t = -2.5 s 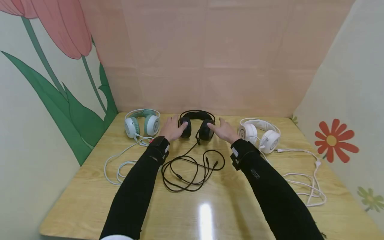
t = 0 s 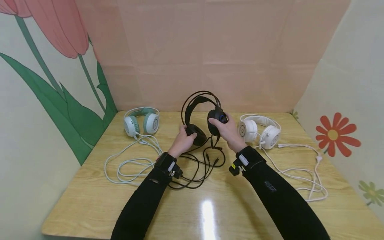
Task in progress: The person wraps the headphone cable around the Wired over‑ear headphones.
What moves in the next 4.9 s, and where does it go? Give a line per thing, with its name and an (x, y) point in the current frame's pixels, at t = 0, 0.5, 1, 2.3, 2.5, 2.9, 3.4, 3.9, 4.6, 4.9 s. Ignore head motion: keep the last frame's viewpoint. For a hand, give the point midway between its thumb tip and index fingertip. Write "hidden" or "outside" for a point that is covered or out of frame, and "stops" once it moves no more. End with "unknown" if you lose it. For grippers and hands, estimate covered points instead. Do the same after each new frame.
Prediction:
black wired over-ear headphones: (202, 119) (202, 119) (203, 123) (203, 136) (204, 137) (204, 137) (203, 131) (198, 124) (198, 120) (198, 120)
left hand: (200, 129) (203, 121) (208, 110) (203, 122) (201, 124) (201, 124) (198, 120) (192, 115) stops
right hand: (226, 115) (225, 113) (222, 116) (219, 130) (218, 131) (219, 130) (224, 126) (230, 136) (223, 134) (219, 136)

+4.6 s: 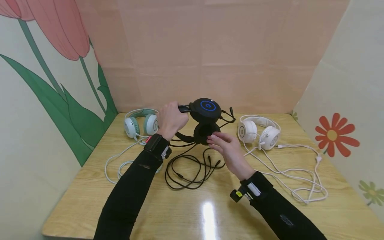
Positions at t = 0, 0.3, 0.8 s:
right hand: (222, 135) (218, 137) (237, 145)

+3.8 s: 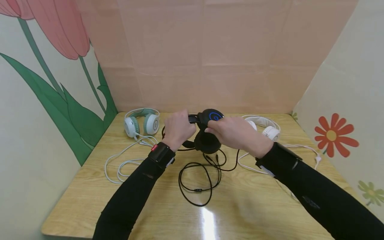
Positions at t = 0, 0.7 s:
right hand: (222, 133) (226, 124)

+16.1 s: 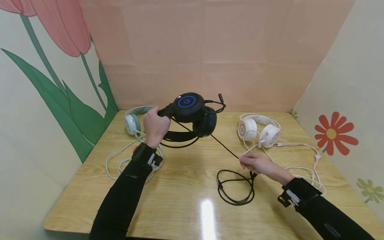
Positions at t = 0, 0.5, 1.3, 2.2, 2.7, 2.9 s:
black wired over-ear headphones: (185, 117) (187, 116) (198, 122) (205, 129) (205, 135) (205, 135)
left hand: (173, 117) (175, 115) (188, 119) (202, 124) (205, 126) (205, 127)
right hand: (251, 163) (242, 171) (221, 167) (214, 151) (216, 134) (219, 129)

